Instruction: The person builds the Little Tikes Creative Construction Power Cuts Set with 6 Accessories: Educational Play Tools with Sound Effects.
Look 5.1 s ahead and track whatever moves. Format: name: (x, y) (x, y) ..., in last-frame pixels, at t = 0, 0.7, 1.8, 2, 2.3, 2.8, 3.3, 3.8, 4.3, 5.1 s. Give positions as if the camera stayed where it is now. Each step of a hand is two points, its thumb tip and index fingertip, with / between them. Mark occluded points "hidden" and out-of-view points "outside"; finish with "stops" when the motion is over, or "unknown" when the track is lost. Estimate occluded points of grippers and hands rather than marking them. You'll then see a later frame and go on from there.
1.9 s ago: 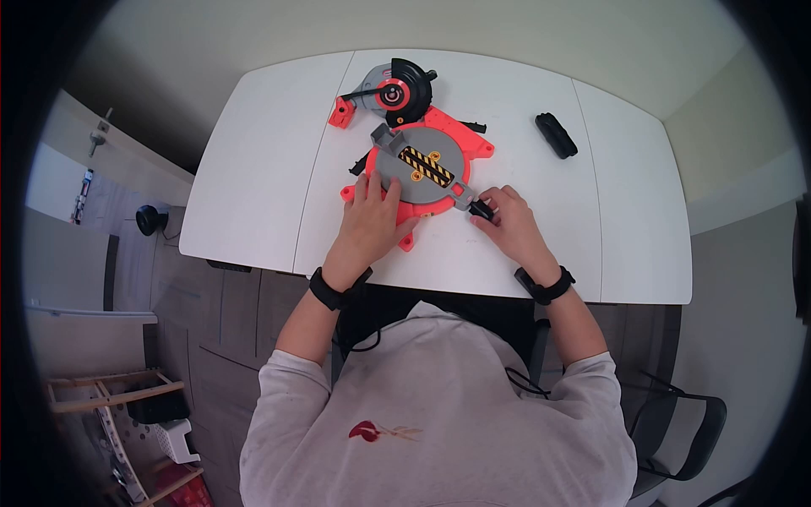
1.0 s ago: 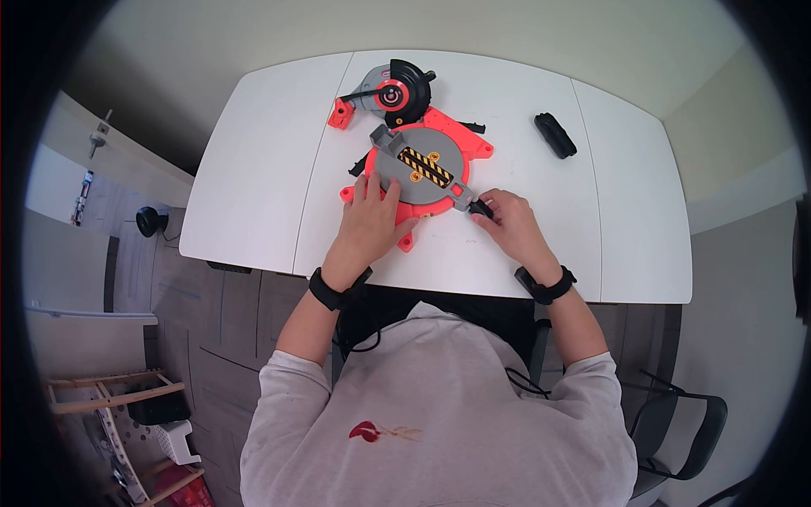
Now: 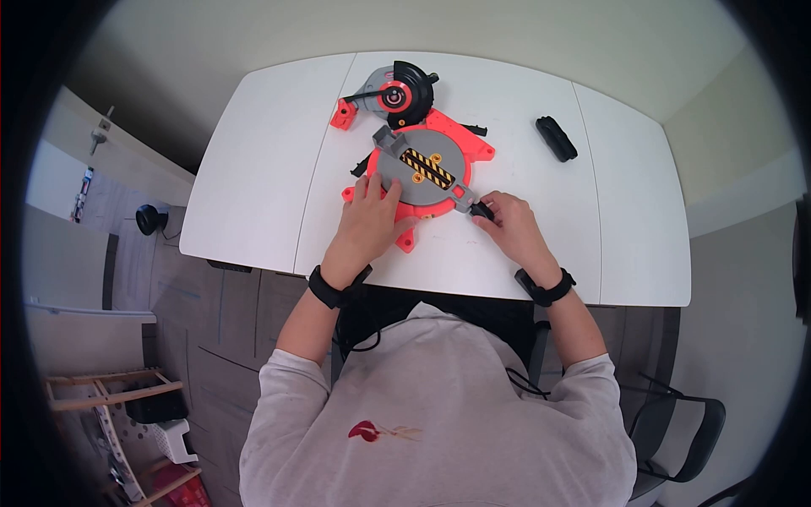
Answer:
left hand: (409, 224)/(394, 181) (408, 223)/(394, 182) (396, 214)/(389, 182) (376, 177)/(374, 156) (369, 149)/(371, 129) (388, 139)/(379, 133) (382, 133)/(380, 127) (379, 132)/(379, 130) (356, 111)/(350, 106) (351, 120)/(337, 105)
right hand: (476, 221)/(485, 207) (478, 217)/(483, 203) (479, 221)/(487, 205) (477, 217)/(484, 201) (456, 224)/(451, 199) (446, 233)/(446, 207) (443, 231)/(445, 200) (444, 227)/(444, 201) (443, 224)/(444, 203) (452, 187)/(448, 169)

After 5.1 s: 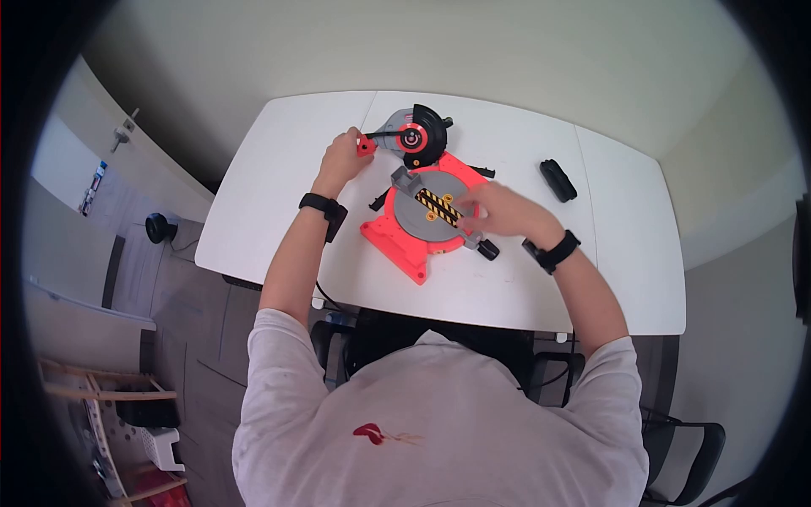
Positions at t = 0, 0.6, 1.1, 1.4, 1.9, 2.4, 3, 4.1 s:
toy saw head with black blade guard: (411, 138) (410, 139) (411, 140) (408, 137) (413, 106) (447, 134) (443, 167) (432, 172)
left hand: (371, 158)/(359, 142) (369, 160)/(357, 144) (371, 160)/(360, 147) (365, 147)/(356, 136) (362, 95)/(347, 78) (400, 144)/(382, 129) (416, 174)/(402, 153) (412, 181)/(394, 174)
right hand: (463, 225)/(459, 208) (428, 137)/(423, 107) (427, 130)/(427, 107) (423, 126)/(423, 102) (436, 96)/(440, 85) (470, 116)/(474, 97) (456, 153)/(448, 117) (434, 162)/(425, 131)

